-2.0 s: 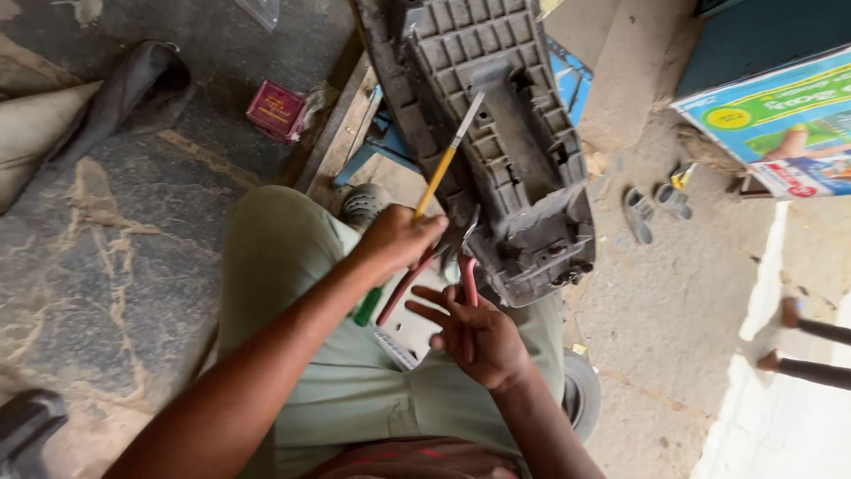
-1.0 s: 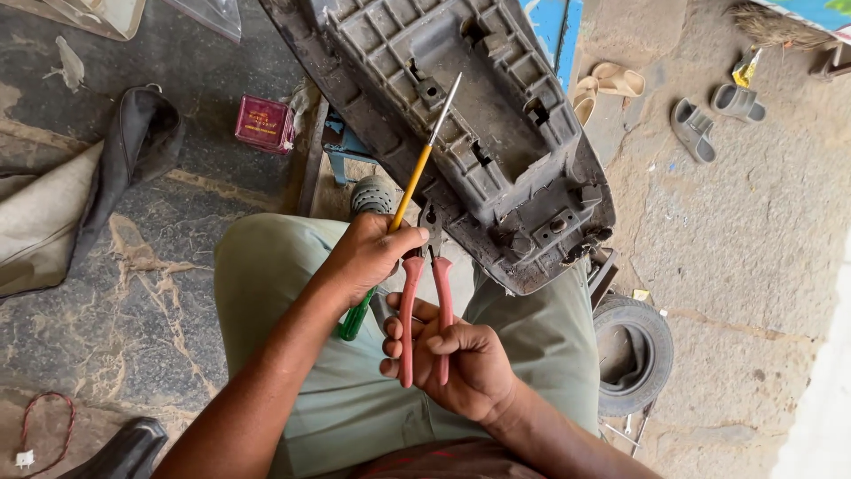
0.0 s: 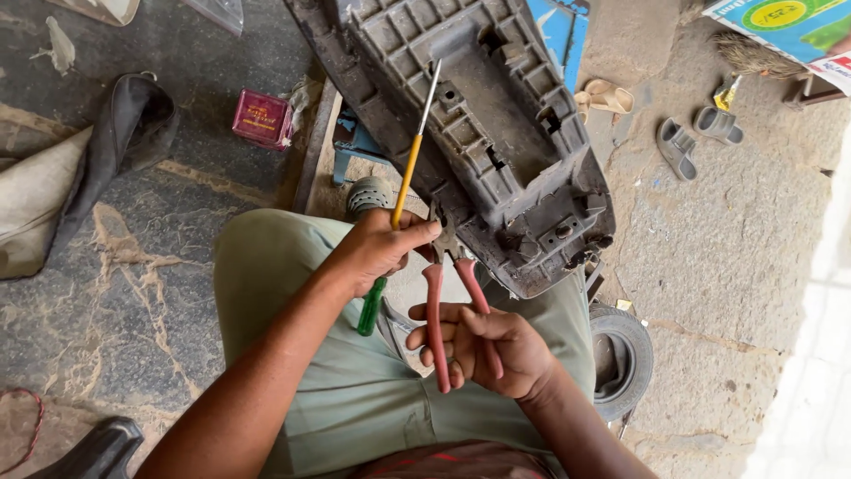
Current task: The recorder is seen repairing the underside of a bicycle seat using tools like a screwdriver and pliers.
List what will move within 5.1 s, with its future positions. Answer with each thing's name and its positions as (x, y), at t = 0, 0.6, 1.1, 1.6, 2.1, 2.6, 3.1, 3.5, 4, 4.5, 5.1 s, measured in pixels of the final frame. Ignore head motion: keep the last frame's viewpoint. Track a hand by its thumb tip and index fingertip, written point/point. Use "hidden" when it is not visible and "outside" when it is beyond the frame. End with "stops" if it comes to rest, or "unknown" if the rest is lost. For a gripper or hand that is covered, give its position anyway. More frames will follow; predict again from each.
yellow screwdriver with green handle: (402, 197) (401, 191) (400, 195) (226, 115) (263, 46) outside outside outside (263, 20) (381, 62) outside
red-handled pliers: (449, 287) (448, 283) (444, 280) (502, 256) (488, 112) (466, 137) (482, 139) (482, 134) (486, 135) (490, 136) (497, 139)
left hand: (435, 227)/(429, 242) (435, 221)/(428, 237) (430, 221)/(427, 235) (217, 128)/(230, 108) (190, 44)/(170, 59) (287, 44)/(271, 62) (416, 11)/(407, 4) (309, 91)/(293, 93) (324, 87)/(303, 94) (402, 125)/(395, 102) (404, 23)/(382, 22)
right hand: (471, 309)/(414, 314) (471, 296)/(411, 308) (430, 311)/(428, 320) (479, 323)/(476, 315) (482, 159)/(503, 141) (477, 167)/(490, 135) (479, 172)/(500, 138) (478, 174)/(502, 140) (483, 173)/(506, 140) (494, 174)/(514, 137) (503, 176)/(517, 145)

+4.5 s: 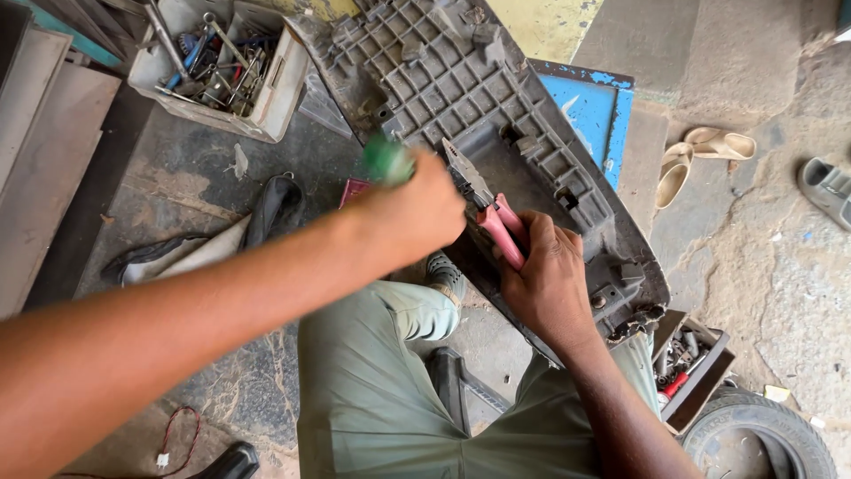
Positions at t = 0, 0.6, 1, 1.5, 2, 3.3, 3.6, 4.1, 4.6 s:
yellow screwdriver with green handle: (396, 165) (386, 55) (424, 89) (381, 106) (286, 150) (385, 175) (375, 179) stops
red-handled pliers: (496, 217) (504, 219) (498, 235) (501, 224) (453, 274) (432, 260) (413, 300) (430, 254) (428, 256)
gray ribbed plastic seat base: (479, 140) (479, 140) (479, 140) (479, 140) (479, 140) (468, 137) (448, 136) (451, 141) (455, 146)
left hand: (415, 211)/(408, 194) (414, 134)/(395, 136) (433, 108)/(425, 109) (385, 93)/(375, 104) (291, 162)/(291, 152) (411, 177)/(396, 174) (386, 174)/(392, 177) (401, 184)/(385, 175) (404, 186)/(385, 175)
right hand: (501, 250)/(518, 217) (512, 252)/(523, 224) (510, 249)/(520, 239) (496, 257)/(515, 226) (442, 313)/(446, 309) (426, 276)/(416, 283) (408, 326)/(399, 324) (433, 274)/(420, 265) (426, 267)/(414, 270)

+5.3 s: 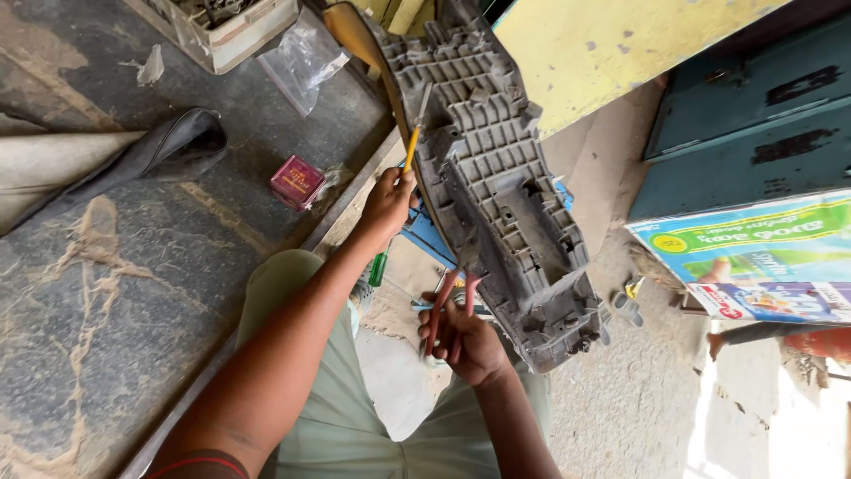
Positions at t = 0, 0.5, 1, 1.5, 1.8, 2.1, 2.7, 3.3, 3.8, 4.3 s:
yellow screwdriver with green handle: (404, 177) (402, 180) (420, 186) (424, 184) (423, 197) (414, 198) (398, 194) (475, 232) (572, 214) (565, 205)
red-handled pliers: (456, 287) (514, 262) (514, 238) (512, 241) (512, 242) (502, 252) (515, 248) (549, 216) stops
gray ribbed plastic seat base: (489, 180) (479, 173) (486, 180) (491, 181) (479, 170) (476, 188) (485, 201) (503, 174) (503, 174) (493, 177)
left hand: (411, 173)/(413, 180) (428, 190)/(400, 179) (442, 208)/(417, 195) (443, 209)/(418, 193) (444, 220)/(419, 205) (435, 222)/(419, 204) (426, 219)/(413, 202) (467, 200)/(483, 207) (420, 169)/(420, 159) (433, 168)/(409, 132)
right hand: (451, 305)/(428, 302) (516, 275)/(518, 283) (524, 249)/(533, 268) (534, 266)/(537, 267) (552, 267)/(516, 251) (534, 291)/(497, 265) (546, 280)/(519, 254) (503, 308)/(524, 249) (613, 261)/(606, 240) (611, 234)/(578, 209)

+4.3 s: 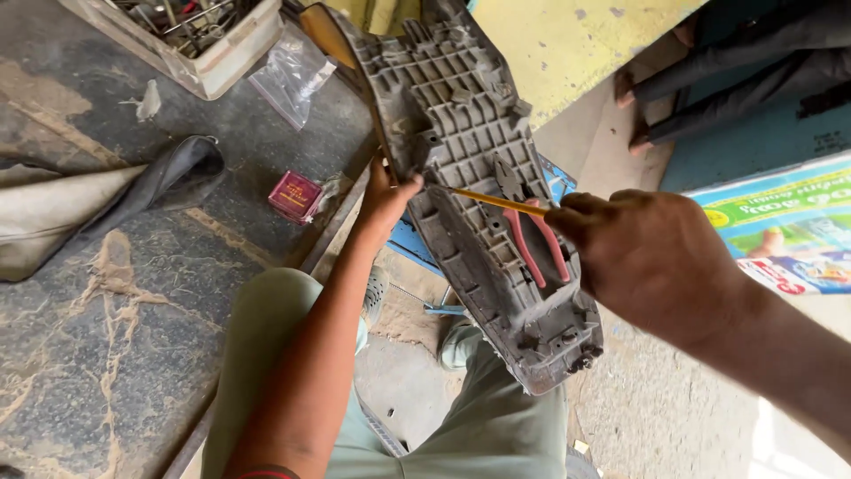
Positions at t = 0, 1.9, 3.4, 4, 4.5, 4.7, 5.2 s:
yellow screwdriver with green handle: (532, 210) (549, 171) (376, 278) stops
red-handled pliers: (525, 220) (525, 220) (514, 182) (514, 191) (542, 251) (455, 283) (454, 244)
gray ribbed plastic seat base: (479, 180) (493, 178) (484, 160) (484, 163) (483, 172) (488, 179) (491, 172)
left hand: (418, 177)/(392, 142) (416, 161)/(390, 129) (421, 169)/(417, 160) (422, 175)/(420, 169) (417, 177)/(422, 173) (416, 170)/(422, 154) (416, 168)/(421, 144)
right hand: (586, 236)/(551, 212) (602, 177)/(573, 174) (501, 210)/(527, 179) (510, 204)/(536, 181) (505, 292)/(486, 261) (440, 315)/(432, 295) (448, 270)/(449, 260)

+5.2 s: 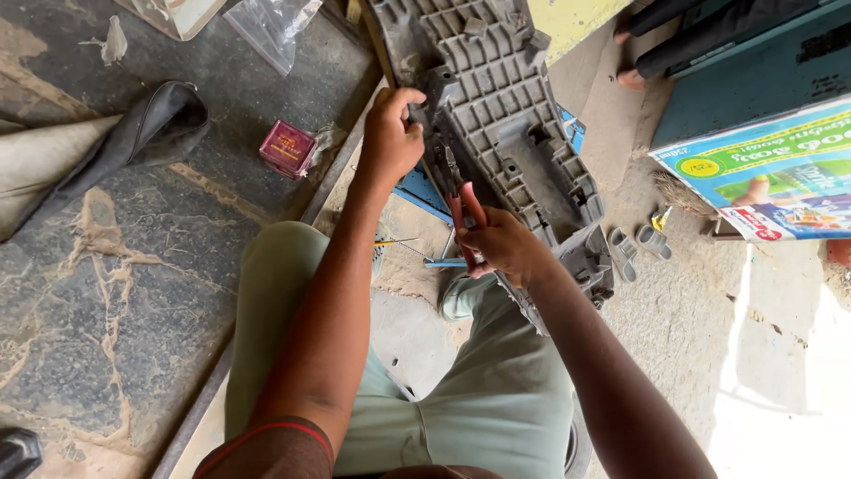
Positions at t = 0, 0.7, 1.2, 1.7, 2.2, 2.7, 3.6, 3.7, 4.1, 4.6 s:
red-handled pliers: (463, 206) (395, 254) (495, 296) (643, 214) (587, 235) (567, 284) (590, 348) (598, 332) (597, 369) (614, 346)
gray ribbed plastic seat base: (499, 126) (487, 134) (481, 123) (469, 94) (474, 108) (485, 142) (548, 184) (553, 178) (549, 208) (516, 181)
left hand: (417, 127)/(421, 99) (408, 131)/(406, 101) (408, 125)/(391, 86) (430, 177)/(388, 127) (400, 164)/(380, 107) (410, 200)/(385, 135) (463, 191)/(455, 137) (467, 183)/(460, 129) (467, 227)/(459, 172) (422, 245)/(403, 199)
right hand: (457, 233)/(456, 223) (402, 271)/(402, 242) (495, 328)/(471, 311) (612, 229)/(613, 228) (570, 259)/(572, 245) (553, 309)/(553, 288) (563, 371)/(570, 346) (569, 357)/(575, 334) (571, 393)/(577, 368) (589, 374)/(594, 347)

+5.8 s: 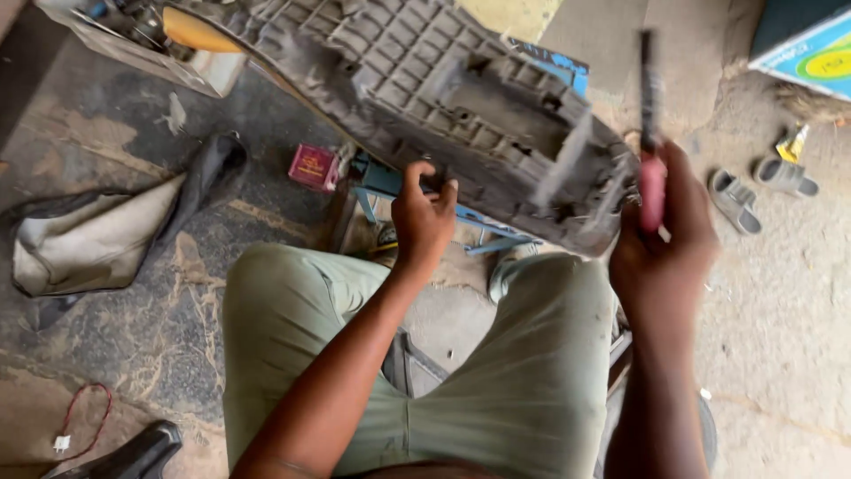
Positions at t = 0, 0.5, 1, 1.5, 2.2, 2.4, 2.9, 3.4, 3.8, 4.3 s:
yellow screwdriver with green handle: hidden hidden hidden hidden hidden hidden (443, 261) (474, 221) (513, 212) (628, 355)
red-handled pliers: (652, 166) (567, 178) (529, 179) (490, 210) (523, 218) (522, 210) (559, 202) (574, 169) (547, 157) (547, 157)
gray ribbed plastic seat base: (432, 100) (458, 69) (482, 53) (469, 68) (459, 62) (465, 56) (463, 78) (455, 90) (473, 97) (491, 59)
left hand: (444, 179)/(428, 171) (398, 243)/(399, 236) (429, 241)/(434, 232) (421, 259)/(430, 248) (382, 262)/(392, 245) (390, 262)/(400, 244) (451, 273)/(461, 266) (487, 196)/(490, 187) (526, 198)/(519, 193) (604, 269)/(621, 224)
right hand: (637, 191)/(657, 149) (588, 207)/(587, 163) (518, 221)/(548, 187) (483, 249)/(518, 220) (510, 264)/(530, 222) (507, 258)/(528, 214) (543, 227)/(527, 218) (549, 205)/(565, 153) (551, 287)/(561, 245) (616, 424)/(627, 390)

